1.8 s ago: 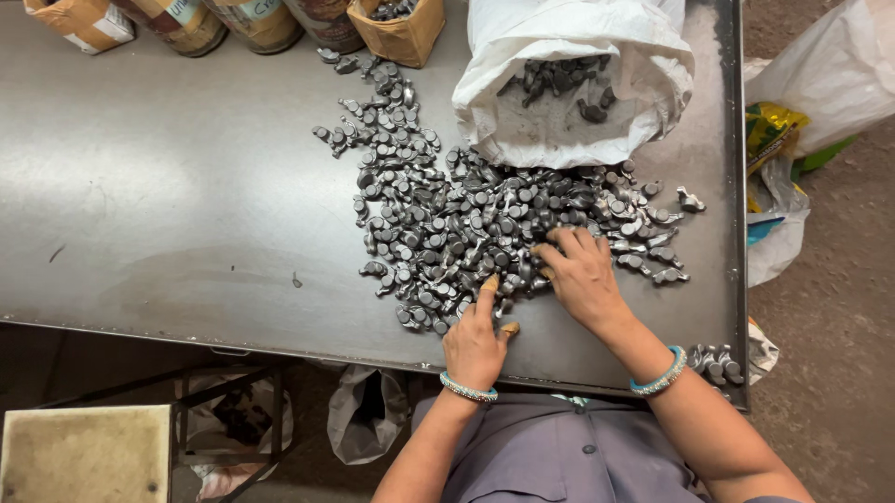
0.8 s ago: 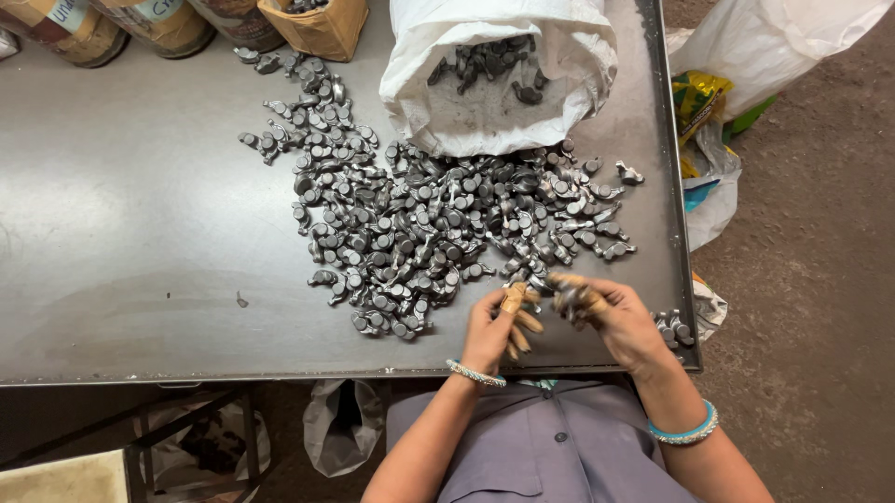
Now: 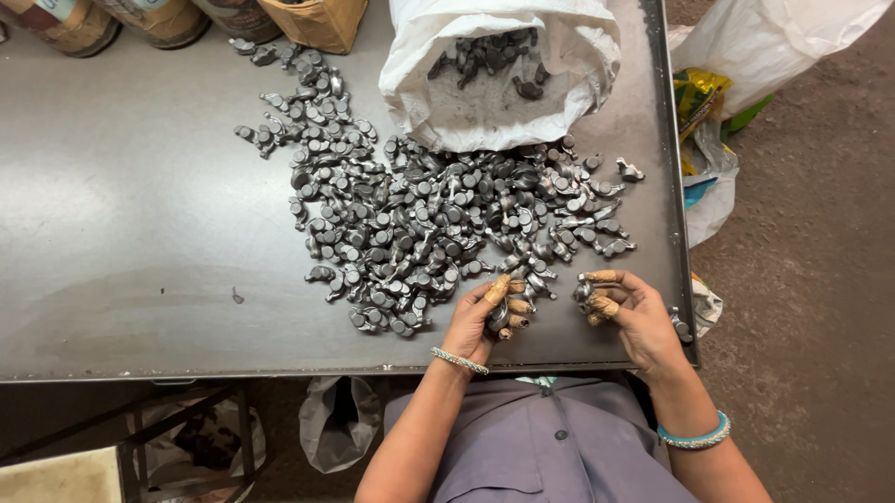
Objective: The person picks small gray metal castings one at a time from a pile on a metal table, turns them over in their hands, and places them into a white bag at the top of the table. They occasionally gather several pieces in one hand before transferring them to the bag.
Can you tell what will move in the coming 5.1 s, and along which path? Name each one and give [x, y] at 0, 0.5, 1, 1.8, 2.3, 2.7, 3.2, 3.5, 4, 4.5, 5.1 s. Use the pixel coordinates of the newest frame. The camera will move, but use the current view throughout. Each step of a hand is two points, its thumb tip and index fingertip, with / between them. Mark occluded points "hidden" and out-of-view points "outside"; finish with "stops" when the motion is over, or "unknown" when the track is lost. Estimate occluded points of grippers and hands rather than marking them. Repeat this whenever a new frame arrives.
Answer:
handful of gray metal castings: [498, 317] [519, 323] [500, 317] [499, 315] [508, 312] [522, 319] [511, 316] [519, 315] [520, 318] [506, 75] hidden
small gray metal casting: hidden hidden hidden [553, 252] [594, 276] hidden hidden hidden hidden hidden hidden
small gray metal casting: hidden hidden hidden hidden hidden hidden [566, 275] [581, 287] [547, 291] hidden hidden
left hand: [500, 284]/[518, 287] [511, 283]/[539, 296] [498, 284]/[519, 286] [486, 272]/[519, 282] [496, 274]/[529, 285] [506, 280]/[539, 288] [494, 276]/[528, 287] [503, 278]/[536, 291] [509, 287]/[538, 292] [482, 43]/[507, 42] [534, 294]/[531, 288]
right hand: [594, 299]/[591, 278] [567, 292]/[559, 270] [577, 275]/[571, 261] [549, 267]/[557, 235] [610, 278]/[586, 259] [565, 294]/[555, 266] [565, 281]/[566, 261] [601, 270]/[586, 279] [562, 290]/[559, 280] [540, 301]/[535, 286] [564, 293]/[561, 274]

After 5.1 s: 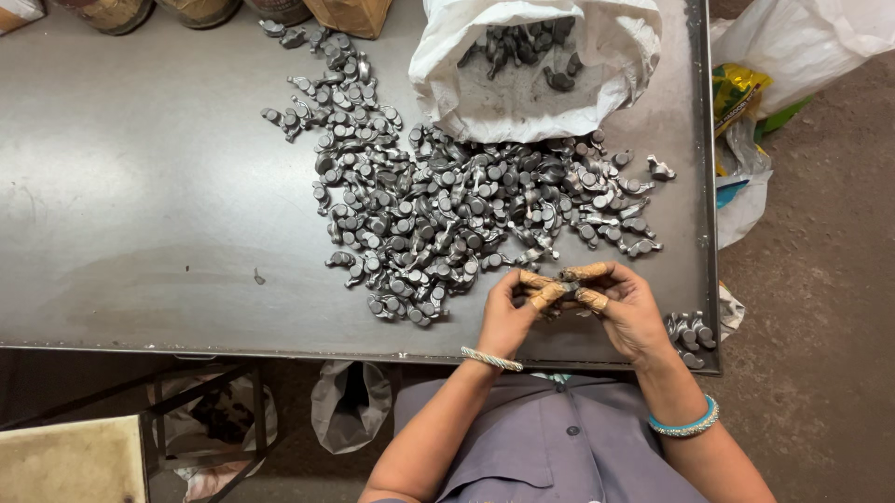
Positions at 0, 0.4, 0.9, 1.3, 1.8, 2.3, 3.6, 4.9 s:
handful of gray metal castings: hidden [537, 312] [500, 296] [518, 296] [527, 311] [522, 310] [506, 298] [512, 315]
small gray metal casting: hidden hidden [540, 253] [592, 277] hidden hidden hidden hidden
left hand: [551, 290]/[549, 284] [523, 286]/[538, 296] [525, 296]/[509, 273] [543, 295]/[535, 274] [525, 270]/[552, 288] [525, 273]/[546, 281] [531, 287]/[537, 275] [505, 278]/[532, 293]
right hand: [583, 290]/[580, 272] [559, 304]/[553, 287] [556, 258]/[547, 243] [611, 281]/[612, 263] [603, 283]/[607, 249] [609, 287]/[604, 273] [568, 315]/[580, 292] [576, 286]/[574, 262]

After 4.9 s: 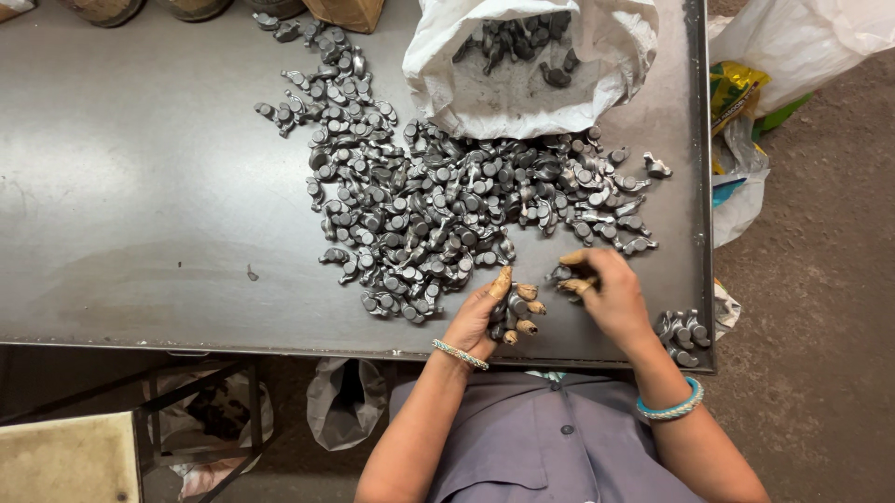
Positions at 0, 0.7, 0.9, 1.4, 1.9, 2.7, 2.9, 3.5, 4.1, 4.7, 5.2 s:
handful of gray metal castings: [508, 313] [520, 105] hidden hidden hidden hidden hidden hidden hidden hidden hidden
small gray metal casting: hidden hidden hidden hidden hidden [546, 264] [566, 274] [566, 292] [567, 299] [561, 313] [562, 317]
small gray metal casting: [561, 275] [564, 127] hidden hidden hidden hidden hidden hidden hidden hidden hidden
left hand: [501, 276]/[528, 290] [498, 56]/[506, 35] [516, 130]/[507, 89] [432, 319]/[393, 265] [463, 303]/[431, 256] [513, 288]/[493, 243] [523, 275]/[517, 225] [525, 300]/[518, 268] [550, 318]/[539, 280] [547, 326]/[547, 296] [545, 319]/[551, 293]
right hand: [572, 283]/[570, 260] [573, 122]/[577, 106] [541, 159]/[548, 131] [488, 272]/[476, 233] [473, 259]/[451, 234] [557, 269]/[549, 250] [588, 283]/[585, 271] [576, 299]/[578, 274] [589, 307]/[594, 292] [576, 323]/[599, 312] [566, 332]/[593, 329]

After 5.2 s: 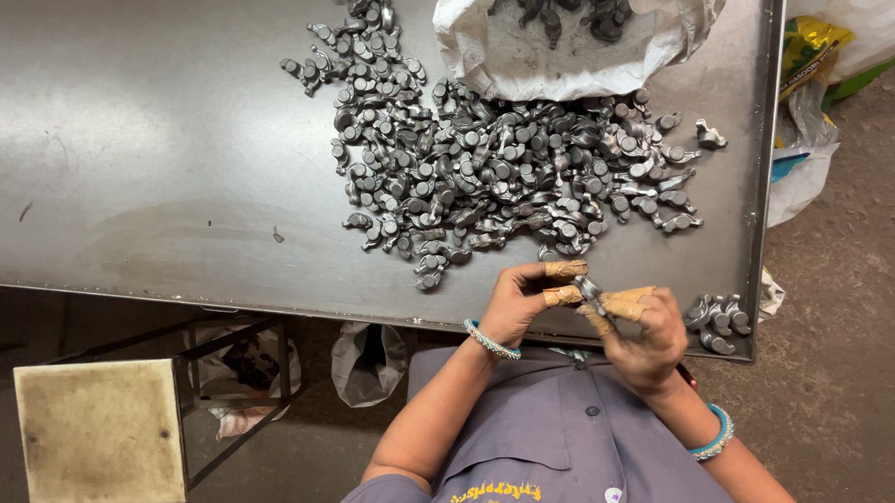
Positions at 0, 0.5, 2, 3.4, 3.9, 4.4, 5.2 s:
small gray metal casting: [589, 293] [589, 297] [579, 292] [295, 360] hidden hidden hidden
small gray metal casting: hidden hidden hidden [585, 274] [616, 268] [522, 281] [533, 284]
left hand: [571, 295]/[579, 268] [573, 297]/[581, 272] [567, 306]/[574, 269] [303, 323]/[284, 327] [522, 260]/[515, 239] [517, 246]/[539, 259] [558, 269]/[568, 272]
right hand: [592, 310]/[622, 308] [591, 314]/[619, 312] [591, 316]/[607, 318] [585, 277]/[598, 259] [631, 266]/[607, 257] [564, 255]/[563, 211] [623, 273]/[616, 270]

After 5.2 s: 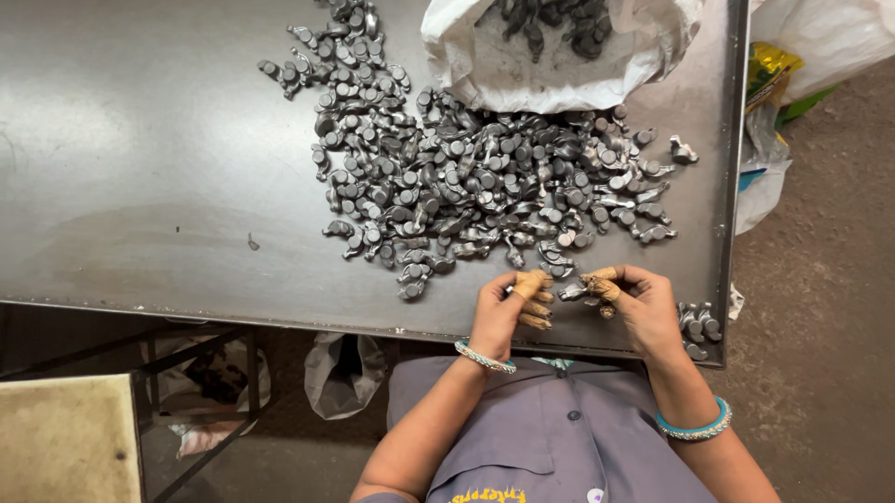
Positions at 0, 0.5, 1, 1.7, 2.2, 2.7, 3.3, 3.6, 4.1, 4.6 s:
handful of gray metal castings: hidden [526, 302] [483, 288] [496, 278] [517, 286] [526, 302] [531, 306] [542, 310] [534, 308] [542, 310]
small gray metal casting: hidden hidden [594, 278] [611, 286] [611, 285] hidden hidden hidden hidden hidden
small gray metal casting: hidden hidden hidden hidden hidden [555, 248] [610, 268] [572, 296] hidden hidden
left hand: [537, 277]/[547, 280] [554, 304]/[557, 292] [495, 272]/[501, 263] [517, 283]/[507, 263] [544, 286]/[546, 274] [524, 264]/[544, 274] [529, 273]/[549, 279] [533, 278]/[558, 287] [527, 276]/[553, 283] [538, 288]/[558, 277]
right hand: [599, 282]/[592, 278] [591, 286]/[585, 291] [576, 299]/[563, 280] [622, 280]/[603, 270] [630, 277]/[605, 273] [574, 254]/[553, 229] [623, 271]/[597, 253] [593, 293]/[582, 268] [586, 271]/[594, 247] [611, 272]/[588, 259]

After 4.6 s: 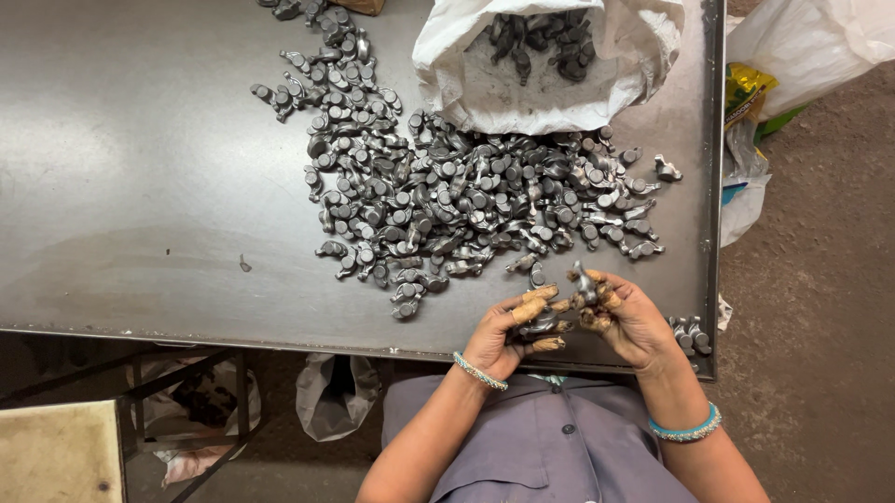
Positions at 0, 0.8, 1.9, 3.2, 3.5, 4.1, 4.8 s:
handful of gray metal castings: [536, 326] [531, 328] [513, 324] [527, 324] [517, 317] [516, 320] [527, 54]
small gray metal casting: hidden hidden [557, 254] [557, 254] [554, 257] [576, 276] hidden
left hand: [531, 304]/[551, 292] [527, 302]/[550, 299] [505, 287]/[534, 287] [511, 285]/[547, 289] [493, 280]/[530, 285] [497, 284]/[532, 285] [484, 51]/[529, 51]
right hand: [602, 286]/[579, 274] [610, 265]/[608, 248] [583, 300]/[586, 269] [573, 289]/[564, 273] [562, 267]/[552, 242] [594, 280]/[578, 263] [563, 227]/[574, 205]

